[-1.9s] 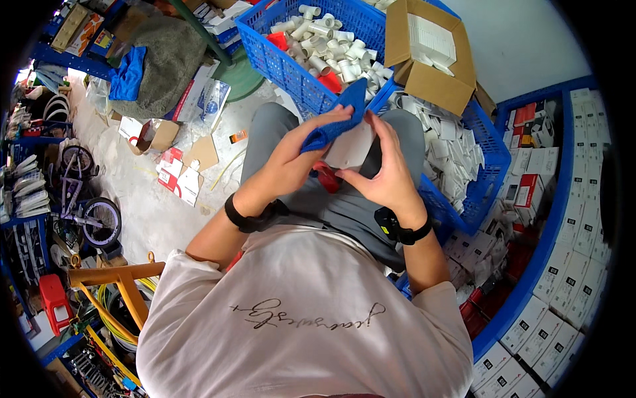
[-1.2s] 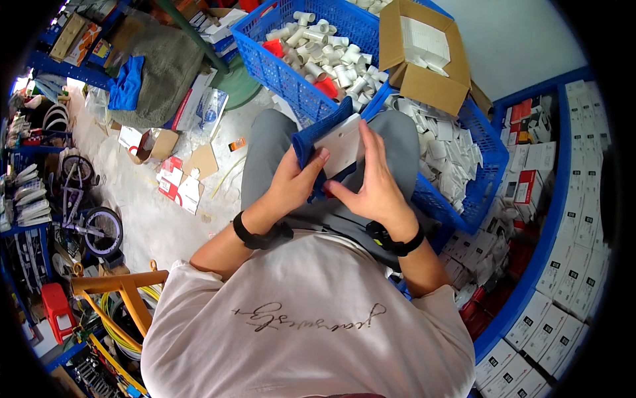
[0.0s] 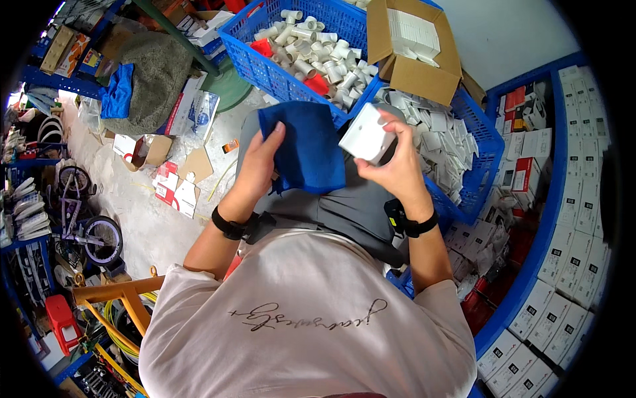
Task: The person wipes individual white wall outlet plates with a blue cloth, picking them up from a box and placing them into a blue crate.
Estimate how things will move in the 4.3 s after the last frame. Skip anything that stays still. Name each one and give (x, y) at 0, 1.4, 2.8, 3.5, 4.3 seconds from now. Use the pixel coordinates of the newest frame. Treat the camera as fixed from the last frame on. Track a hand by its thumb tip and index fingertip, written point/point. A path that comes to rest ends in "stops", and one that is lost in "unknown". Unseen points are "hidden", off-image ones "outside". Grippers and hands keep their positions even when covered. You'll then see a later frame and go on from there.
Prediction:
blue cloth: (306, 145) (337, 140) (303, 150) (319, 152) (313, 144)
white wall outlet plate: (367, 133) (368, 142) (342, 145) (364, 139) (354, 147)
left hand: (285, 125)/(300, 122) (320, 173)/(342, 140) (322, 156)/(331, 140) (308, 150)/(320, 137) (321, 144)/(324, 134)
right hand: (362, 158)/(388, 129) (349, 164)/(388, 105) (348, 165)/(380, 110) (360, 170)/(391, 113) (352, 177)/(385, 110)

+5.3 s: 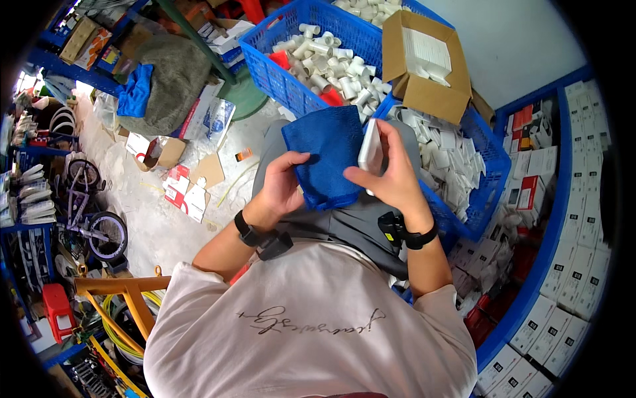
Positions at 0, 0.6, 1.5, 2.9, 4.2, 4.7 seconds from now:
blue cloth: (327, 156) (318, 149) (320, 137) (334, 128) (347, 141) (314, 134)
white wall outlet plate: (370, 149) (383, 187) (375, 169) (348, 166) (363, 157) (342, 156)
left hand: (305, 151)/(330, 142) (297, 150)/(318, 139) (310, 136)/(327, 130) (336, 144)/(350, 144) (345, 152)/(360, 152) (310, 147)/(335, 145)
right hand: (352, 175)/(378, 122) (391, 192)/(363, 160) (353, 207)/(376, 137) (340, 187)/(355, 132) (350, 177)/(375, 130) (328, 179)/(353, 128)

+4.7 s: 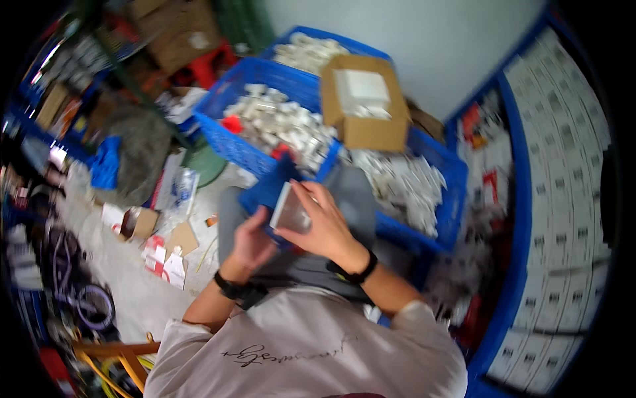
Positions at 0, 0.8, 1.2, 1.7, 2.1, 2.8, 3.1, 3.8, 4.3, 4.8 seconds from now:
blue cloth: (264, 193) (282, 201) (283, 195) (255, 200) (260, 214) (251, 216) (269, 210) (270, 212) (275, 209) (288, 209)
white wall outlet plate: (290, 209) (310, 193) (291, 214) (354, 166) (404, 150) hidden hidden hidden hidden hidden
left hand: (262, 206)/(285, 200) (276, 210)/(293, 199) (281, 207)/(301, 203) (232, 203)/(241, 187) (242, 215)/(252, 202) (230, 214)/(240, 204) (250, 205)/(252, 197) (257, 206)/(254, 199) (265, 206)/(263, 202) (276, 199)/(279, 198)
right hand: (282, 232)/(296, 182) (299, 215)/(324, 168) (288, 238)/(299, 183) (345, 180)/(364, 145) (407, 133)/(403, 142) (396, 180)/(393, 183) (379, 220)/(385, 219) (390, 206)/(397, 203) (386, 206)/(389, 204) (391, 197)/(389, 197)

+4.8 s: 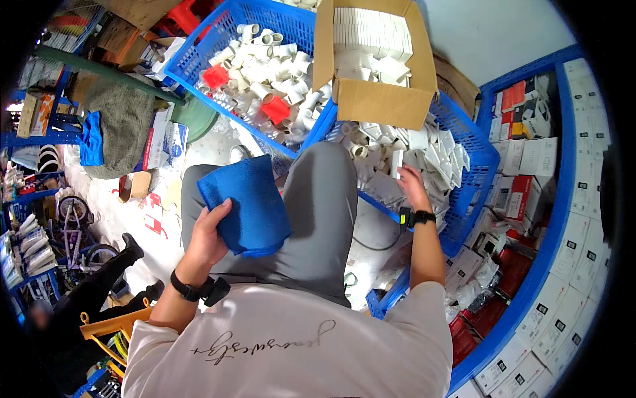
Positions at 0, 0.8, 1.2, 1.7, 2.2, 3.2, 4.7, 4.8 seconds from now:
blue cloth: (246, 207) (239, 202) (247, 193) (240, 211) (248, 194) (238, 225) (221, 207) (229, 207)
white wall outlet plate: (397, 164) (259, 226) (263, 219) (281, 202) (278, 217) (259, 213) (256, 222) (258, 224)
left hand: (228, 201)/(240, 189) (237, 211)/(262, 202) (246, 206)/(269, 196) (232, 212)/(259, 211) (254, 213)/(272, 213) (221, 228)/(251, 210) (229, 227)/(244, 204) (232, 225)/(246, 201)
right hand: (399, 170)/(397, 168) (264, 248)/(259, 223) (254, 251)/(268, 195) (273, 222)/(276, 179) (279, 227)/(277, 204) (256, 238)/(270, 217) (257, 246)/(264, 191) (262, 244)/(262, 194)

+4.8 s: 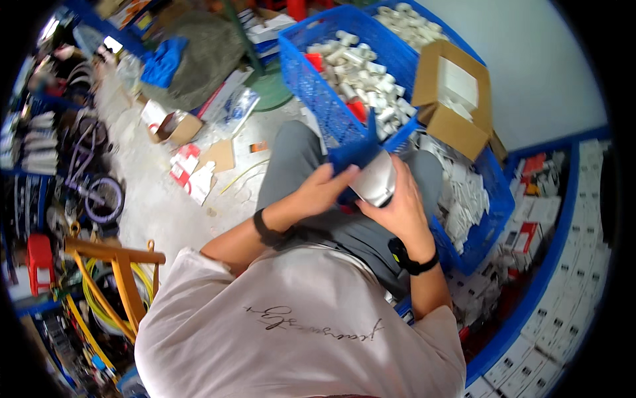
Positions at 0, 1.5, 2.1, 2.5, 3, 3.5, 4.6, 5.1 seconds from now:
blue cloth: (355, 156) (375, 160) (360, 157) (353, 151) (368, 146) (365, 150) (358, 149) (359, 148)
white wall outlet plate: (375, 179) (387, 190) (369, 185) (376, 166) (385, 171) (383, 173) (364, 176) (374, 168)
left hand: (357, 171)/(368, 158) (376, 180)/(385, 176) (369, 164)/(366, 189) (363, 165)/(371, 163) (365, 172)/(377, 154) (361, 176)/(373, 153) (353, 154)/(372, 163) (357, 151)/(370, 154)
right hand: (366, 199)/(392, 154) (373, 210)/(401, 164) (371, 204)/(378, 153) (367, 197)/(399, 146) (375, 189)/(401, 145) (375, 193)/(397, 148) (357, 200)/(380, 148) (361, 194)/(388, 146)

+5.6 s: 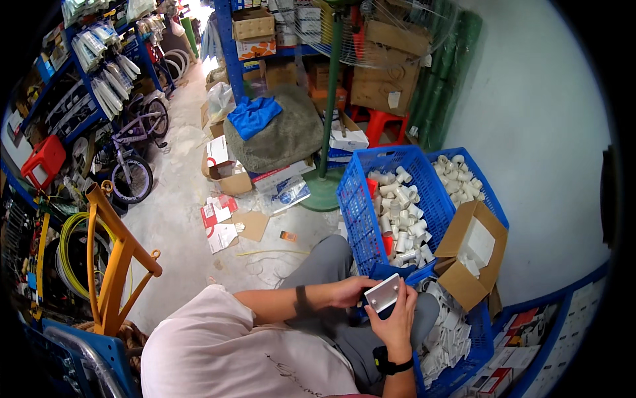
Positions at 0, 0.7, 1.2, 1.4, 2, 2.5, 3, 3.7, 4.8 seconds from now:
blue cloth: (386, 274) (386, 272) (379, 279) (377, 278) (385, 285) (384, 292) (383, 297) (357, 299) (360, 282)
white wall outlet plate: (384, 294) (382, 298) (388, 296) (384, 297) (397, 300) (409, 300) (420, 295) (435, 278) hidden
left hand: (381, 282)/(390, 289) (380, 273)/(390, 283) (384, 294)/(384, 297) (382, 293)/(386, 292) (386, 294)/(392, 295) (380, 301)/(379, 303) (378, 299)/(377, 302) (354, 275)/(362, 283) (362, 264)/(362, 266)
right hand: (370, 309)/(404, 279) (377, 316)/(404, 281) (383, 316)/(407, 279) (381, 316)/(404, 278) (378, 311)/(418, 282) (395, 313)/(437, 282) (405, 308)/(445, 281) (417, 285)/(450, 269) (400, 339)/(403, 345)

